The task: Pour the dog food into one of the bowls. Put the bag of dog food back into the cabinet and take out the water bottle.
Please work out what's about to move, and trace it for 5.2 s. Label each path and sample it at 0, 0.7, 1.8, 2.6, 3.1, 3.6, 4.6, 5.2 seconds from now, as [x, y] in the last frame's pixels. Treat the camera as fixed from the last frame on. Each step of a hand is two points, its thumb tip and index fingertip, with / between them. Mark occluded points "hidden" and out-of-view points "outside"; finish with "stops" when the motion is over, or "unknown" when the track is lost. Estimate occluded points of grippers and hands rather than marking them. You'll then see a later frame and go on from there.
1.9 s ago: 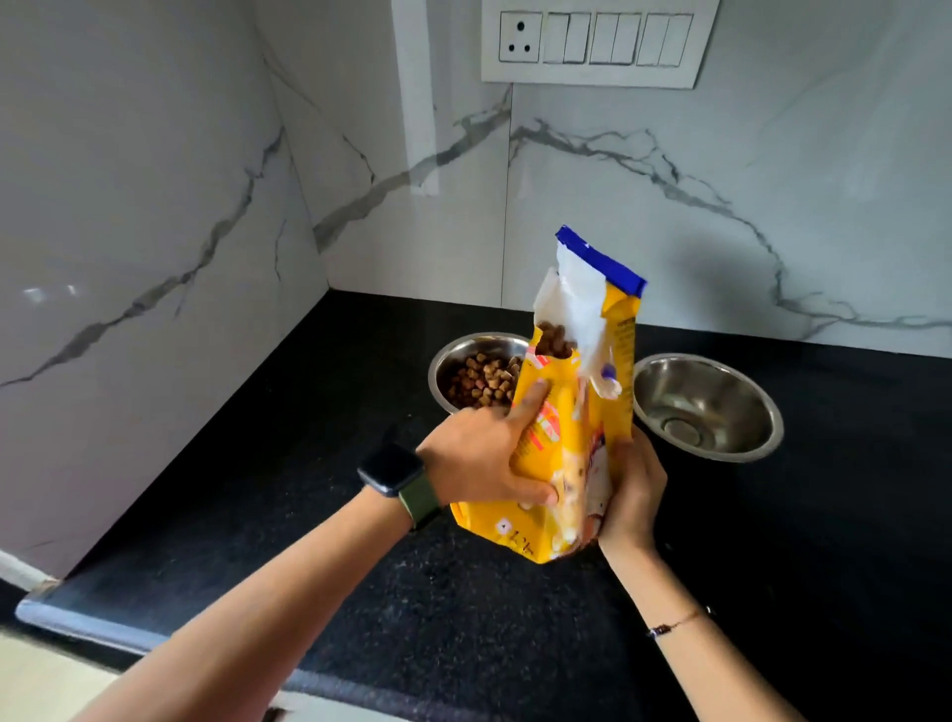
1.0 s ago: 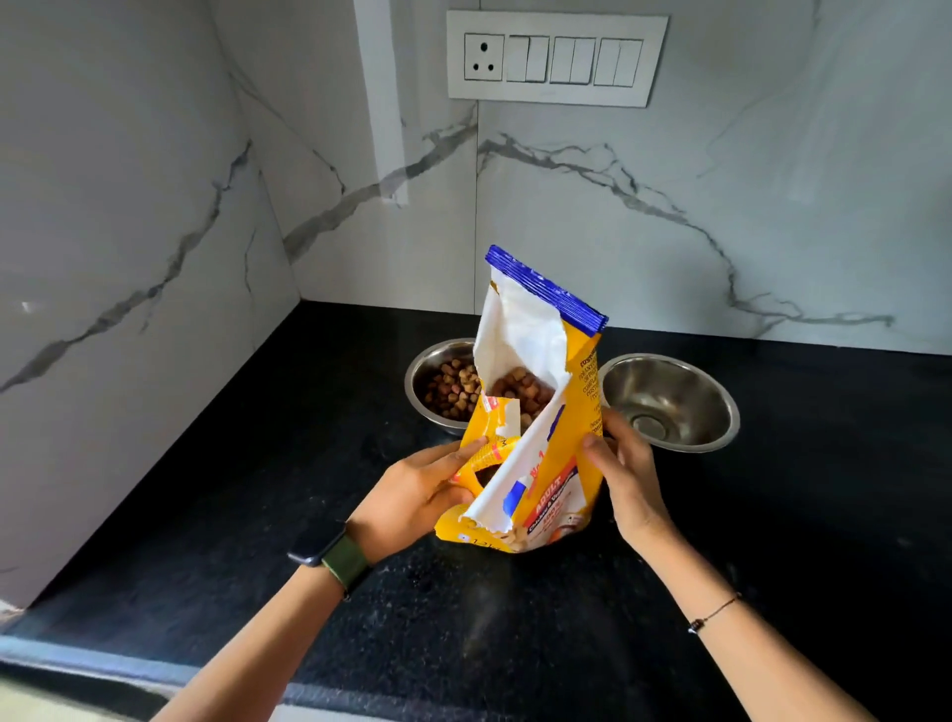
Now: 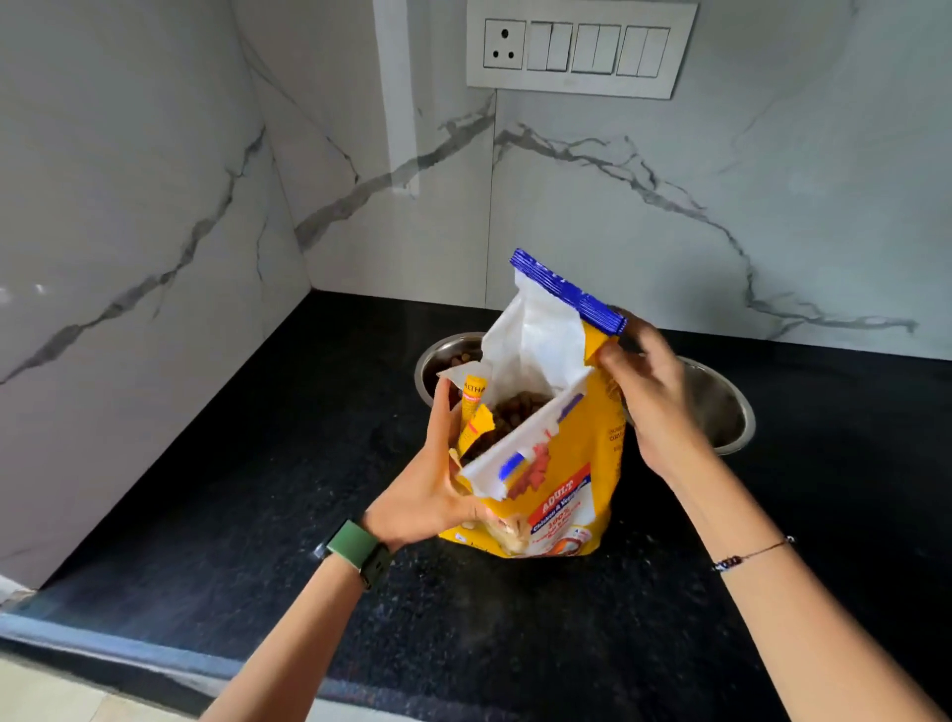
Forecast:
yellow dog food bag: [543, 439] [548, 478] [526, 484] hidden outside outside outside hidden
left hand: [512, 511]/[452, 369] [558, 475]/[546, 429] [478, 428]/[476, 416] unknown
right hand: [594, 343]/[597, 314] [584, 393]/[576, 392] [577, 419]/[577, 408] unknown

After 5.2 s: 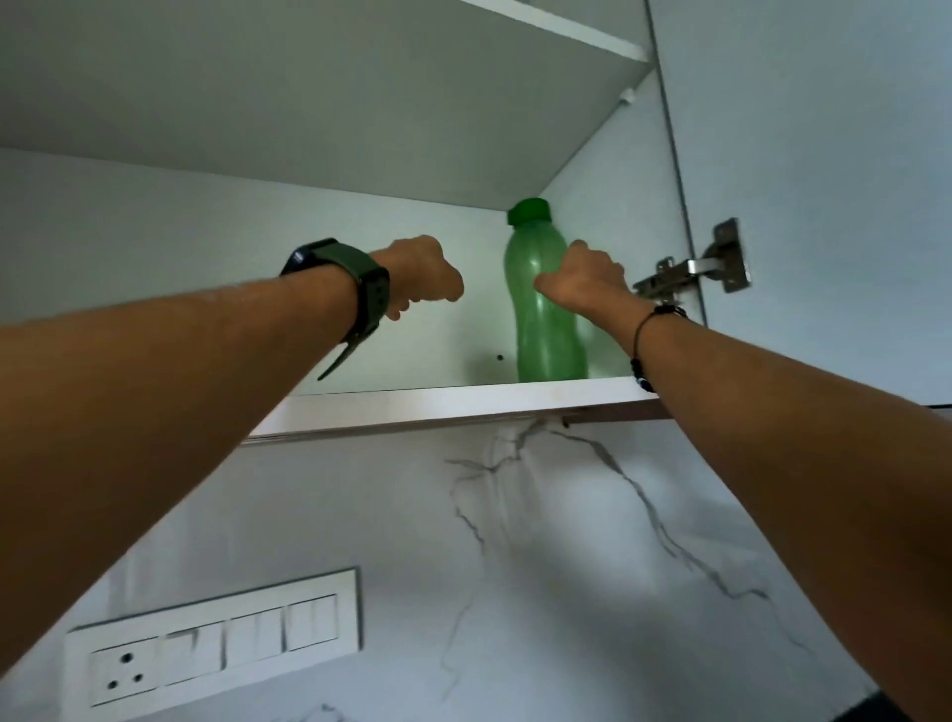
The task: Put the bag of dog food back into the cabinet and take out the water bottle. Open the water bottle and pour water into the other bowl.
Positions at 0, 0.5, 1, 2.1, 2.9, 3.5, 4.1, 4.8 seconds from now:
green plastic water bottle: [543, 302] [543, 302] [518, 288] outside hidden hidden hidden hidden
green bottle cap: [530, 211] [530, 211] [511, 177] outside hidden hidden hidden hidden
left hand: [455, 291]/[437, 290] [526, 299]/[510, 298] [555, 258]/[523, 282] outside unknown
right hand: [539, 280]/[570, 261] [533, 295]/[564, 299] [500, 302]/[514, 317] unknown

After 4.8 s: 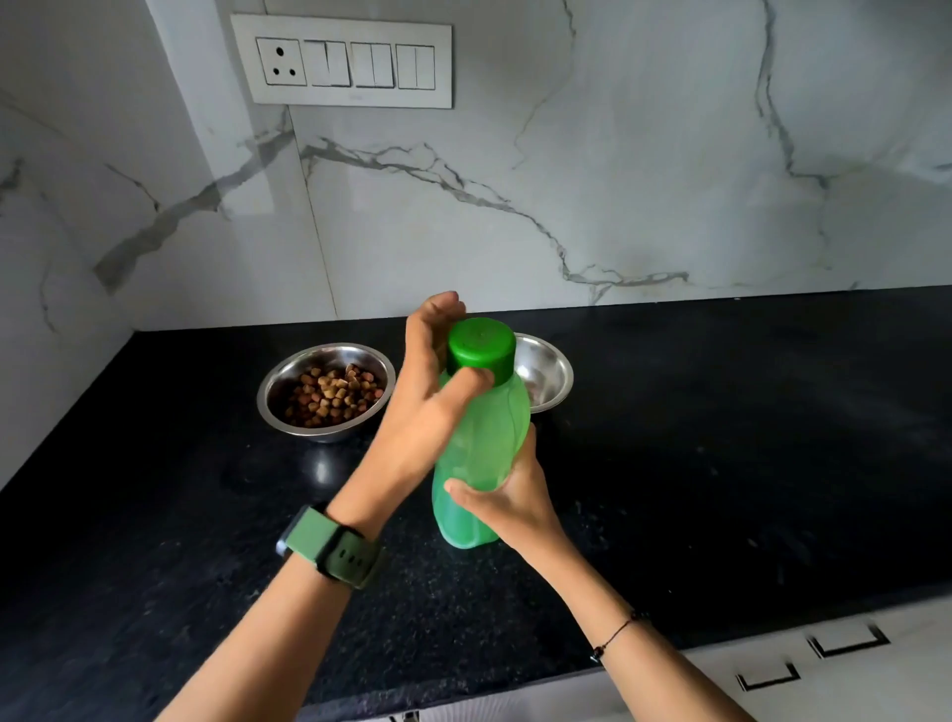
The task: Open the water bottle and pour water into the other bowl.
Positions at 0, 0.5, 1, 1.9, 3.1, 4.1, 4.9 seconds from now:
green plastic water bottle: [480, 450] [488, 454] [486, 457] [480, 449] [475, 443] [585, 413] [607, 409]
green bottle cap: [482, 345] [481, 346] [480, 346] [486, 341] [418, 265] [420, 490] [420, 513]
left hand: [497, 373]/[466, 300] [527, 367]/[459, 296] [534, 360]/[448, 306] [534, 368]/[493, 299] [417, 212]/[410, 231] [444, 498]/[409, 448] [459, 394]/[454, 392]
right hand: [448, 485]/[487, 413] [446, 486]/[488, 413] [450, 487]/[489, 414] [448, 483]/[491, 414] [444, 482]/[484, 414] [550, 441]/[600, 382] [582, 426]/[608, 384]

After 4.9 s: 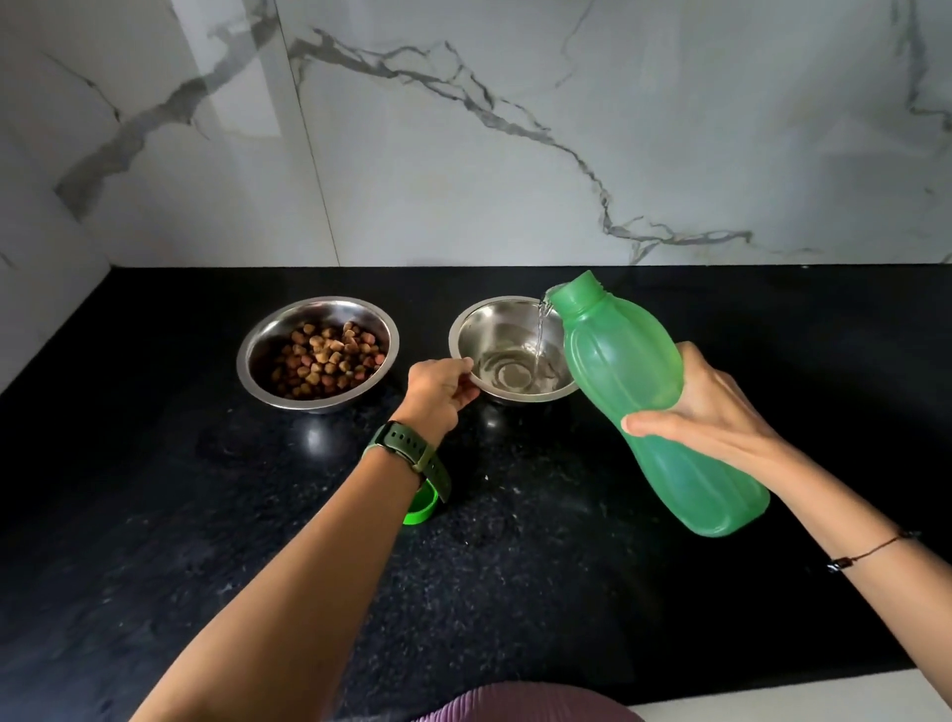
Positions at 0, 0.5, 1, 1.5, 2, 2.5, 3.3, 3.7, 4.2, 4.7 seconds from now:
green plastic water bottle: [654, 405] [652, 404] [660, 400] [665, 398] [678, 390] [683, 392] [687, 394] [694, 397] [690, 401] [641, 374]
left hand: [474, 367]/[468, 365] [469, 368]/[465, 367] [469, 368]/[463, 368] [470, 369]/[464, 368] [470, 368]/[464, 367] [470, 368]/[464, 367] [470, 367]/[464, 368] [470, 367]/[464, 368] [471, 368]/[464, 370] [456, 380]/[455, 379]
right hand: [621, 424]/[658, 372] [619, 423]/[648, 370] [628, 420]/[655, 365] [633, 419]/[658, 364] [644, 411]/[673, 358] [648, 414]/[674, 362] [648, 414]/[675, 365] [656, 415]/[679, 366] [653, 420]/[676, 373] [610, 402]/[637, 337]

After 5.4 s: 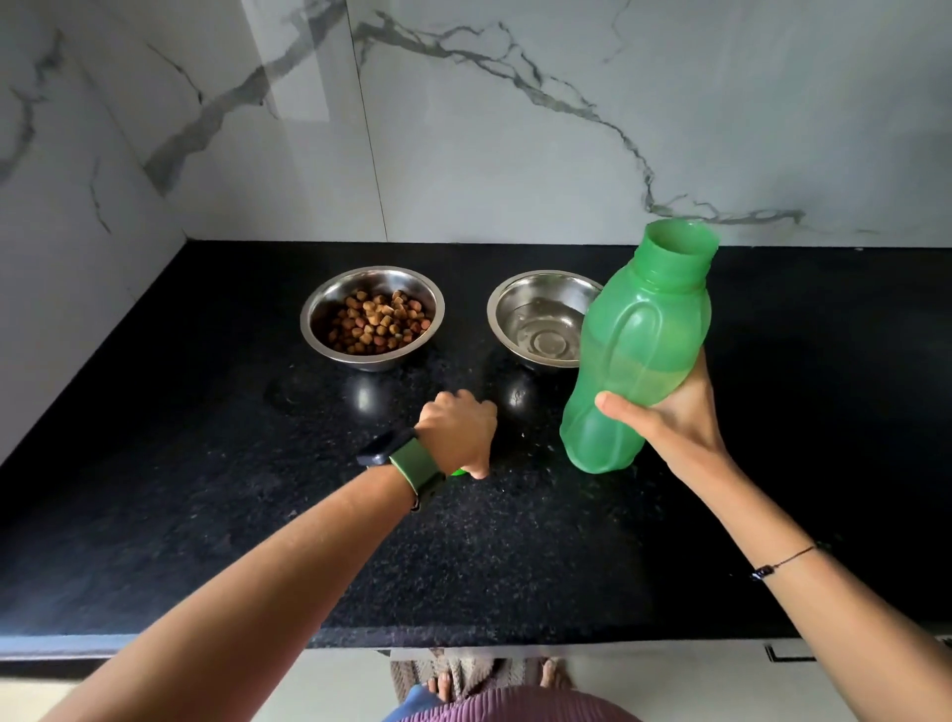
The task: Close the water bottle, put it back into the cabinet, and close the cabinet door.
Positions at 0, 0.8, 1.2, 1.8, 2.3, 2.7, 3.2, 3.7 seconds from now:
green plastic water bottle: [632, 357] [643, 366] [656, 383] [636, 375] [641, 384] [641, 378] [647, 385] [630, 386]
green bottle cap: [458, 467] [739, 200] [745, 230] [720, 232] [719, 231] [715, 234] [714, 241] [710, 251]
left hand: [483, 465]/[477, 414] [740, 245]/[683, 183] [752, 270]/[720, 211] [675, 223]/[684, 215] [740, 276]/[703, 215] [699, 255]/[675, 210] [740, 286]/[688, 221] [697, 290]/[729, 238]
right hand: [598, 397]/[643, 331] [604, 404]/[654, 335] [598, 396]/[652, 336] [593, 402]/[648, 346] [597, 389]/[652, 338] [593, 394]/[650, 341] [592, 397]/[652, 337] [604, 416]/[629, 358]

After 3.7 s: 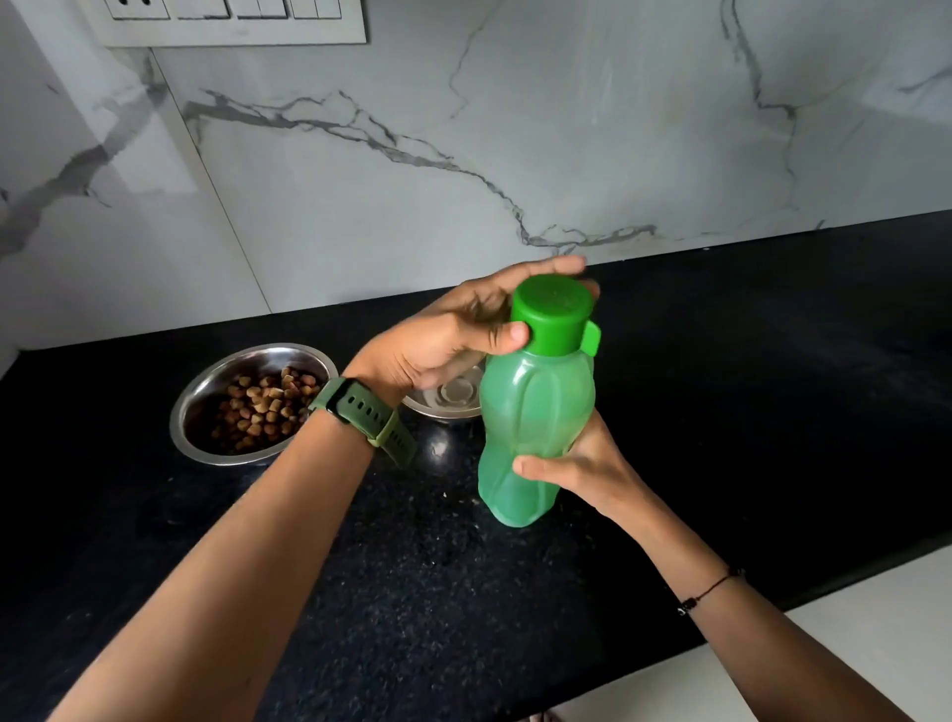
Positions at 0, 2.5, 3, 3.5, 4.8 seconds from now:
green plastic water bottle: [534, 424] hidden hidden outside hidden

